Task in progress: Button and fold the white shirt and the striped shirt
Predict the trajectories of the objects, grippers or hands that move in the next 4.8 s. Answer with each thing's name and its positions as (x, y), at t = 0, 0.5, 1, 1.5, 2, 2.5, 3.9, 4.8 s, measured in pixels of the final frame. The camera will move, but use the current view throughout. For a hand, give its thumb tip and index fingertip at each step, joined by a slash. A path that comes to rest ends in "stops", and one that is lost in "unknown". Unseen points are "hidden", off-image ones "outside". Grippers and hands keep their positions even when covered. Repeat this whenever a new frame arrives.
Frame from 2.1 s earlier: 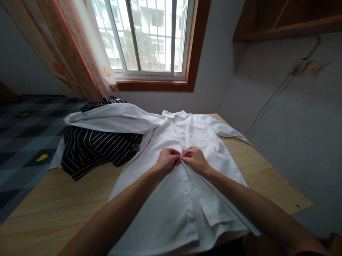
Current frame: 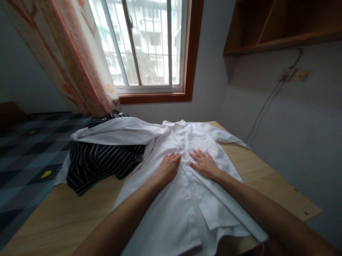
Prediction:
left hand: (180, 160)/(183, 158) (178, 160)/(177, 161) (189, 196)/(187, 189) (190, 187)/(190, 189) (190, 172)/(186, 174) (189, 172)/(186, 175) (185, 174)/(187, 178) (185, 173)/(186, 173)
right hand: (190, 163)/(189, 154) (193, 153)/(193, 151) (195, 189)/(198, 183) (200, 180)/(200, 184) (195, 172)/(193, 169) (194, 175)/(187, 172) (187, 175)/(185, 177) (187, 175)/(187, 176)

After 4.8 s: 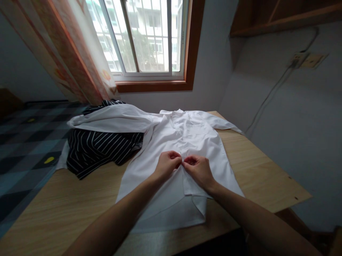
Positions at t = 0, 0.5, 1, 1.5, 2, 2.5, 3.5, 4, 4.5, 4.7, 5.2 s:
white button-up shirt: (183, 146) (182, 146) (182, 146) (182, 146) (182, 146) (182, 146) (182, 149) (181, 150) (182, 160) (181, 160) (181, 155)
left hand: (181, 161)/(182, 160) (182, 162)/(180, 161) (181, 163)/(180, 162) (181, 162)/(180, 162) (181, 162)/(182, 159) (181, 162)/(179, 161) (163, 222)/(174, 194) (136, 206)/(149, 202) (151, 209)/(162, 193) (163, 196)/(169, 171) (92, 131)/(90, 128)
right hand: (183, 163)/(183, 163) (186, 164)/(185, 164) (187, 163)/(186, 162) (183, 164)/(185, 161) (185, 164)/(184, 162) (184, 163)/(186, 160) (220, 206)/(210, 188) (255, 183)/(249, 177) (243, 179)/(235, 171) (201, 162)/(196, 148) (197, 178)/(188, 162)

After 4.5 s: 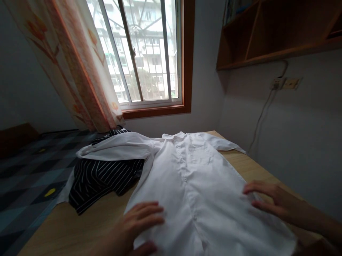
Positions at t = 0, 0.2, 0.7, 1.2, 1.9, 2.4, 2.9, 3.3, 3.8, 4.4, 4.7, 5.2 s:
white button-up shirt: (186, 186) (186, 186) (185, 180) (184, 181) (187, 186) (198, 185) (197, 183) (198, 184) (195, 183) (197, 183) stops
left hand: (154, 249)/(166, 228) (167, 233)/(173, 200) (102, 160)/(100, 157) (93, 125)/(91, 118) (158, 165)/(164, 155) (162, 157)/(162, 158) (168, 148)/(172, 147) (162, 135)/(163, 137) (150, 131)/(151, 130) (152, 171)/(157, 149) (162, 169)/(158, 151) (137, 147)/(140, 145)
right hand: (253, 207)/(243, 197) (206, 188)/(199, 172) (204, 208)/(193, 188) (196, 191)/(190, 180) (212, 167)/(211, 164) (230, 171)/(223, 163) (234, 184)/(230, 178) (230, 185)/(224, 174) (209, 173)/(204, 169) (209, 169)/(206, 163) (194, 133)/(193, 127) (213, 137)/(208, 129)

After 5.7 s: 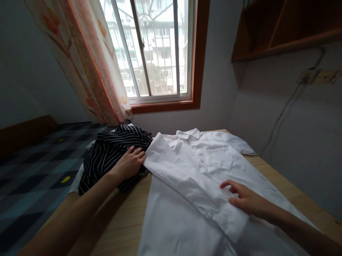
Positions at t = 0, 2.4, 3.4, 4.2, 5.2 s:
left hand: (140, 160)/(145, 159) (189, 164)/(185, 154) (203, 151)/(204, 149) (222, 226)/(212, 211) (201, 187)/(196, 177)
right hand: (231, 200)/(222, 190) (244, 140)/(245, 133) (236, 142)/(234, 139) (235, 157)/(225, 152) (237, 146)/(234, 141)

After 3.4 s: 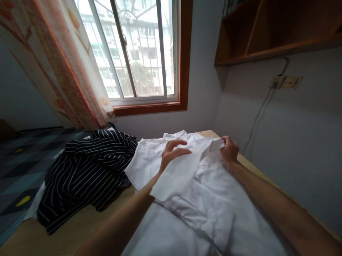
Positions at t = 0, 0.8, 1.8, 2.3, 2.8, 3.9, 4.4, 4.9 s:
left hand: (188, 157)/(190, 154) (211, 233)/(200, 218) (187, 195)/(183, 184) (177, 196)/(174, 185) (196, 214)/(197, 186) (188, 224)/(198, 202) (187, 225)/(197, 202) (187, 226)/(196, 203)
right hand: (222, 144)/(220, 140) (221, 158)/(212, 154) (223, 147)/(220, 142) (227, 148)/(226, 145) (201, 146)/(205, 141) (209, 159)/(206, 150) (170, 139)/(173, 130) (167, 141)/(173, 133)

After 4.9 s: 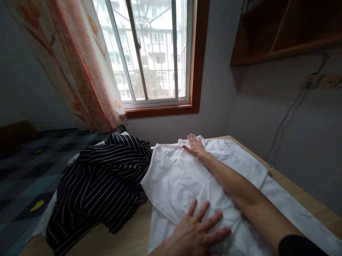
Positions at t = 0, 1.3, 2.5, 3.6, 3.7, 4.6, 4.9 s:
white button-up shirt: (213, 193) (213, 193) (215, 202) (229, 202) (229, 200) (226, 194) (224, 193)
left hand: outside/(230, 232) (208, 225)/(207, 209) (167, 148)/(170, 145) (198, 175)/(192, 161) (199, 176)/(193, 162) (193, 158)/(187, 148) (193, 157)/(189, 150)
right hand: (182, 146)/(188, 137) (220, 220)/(213, 197) unknown

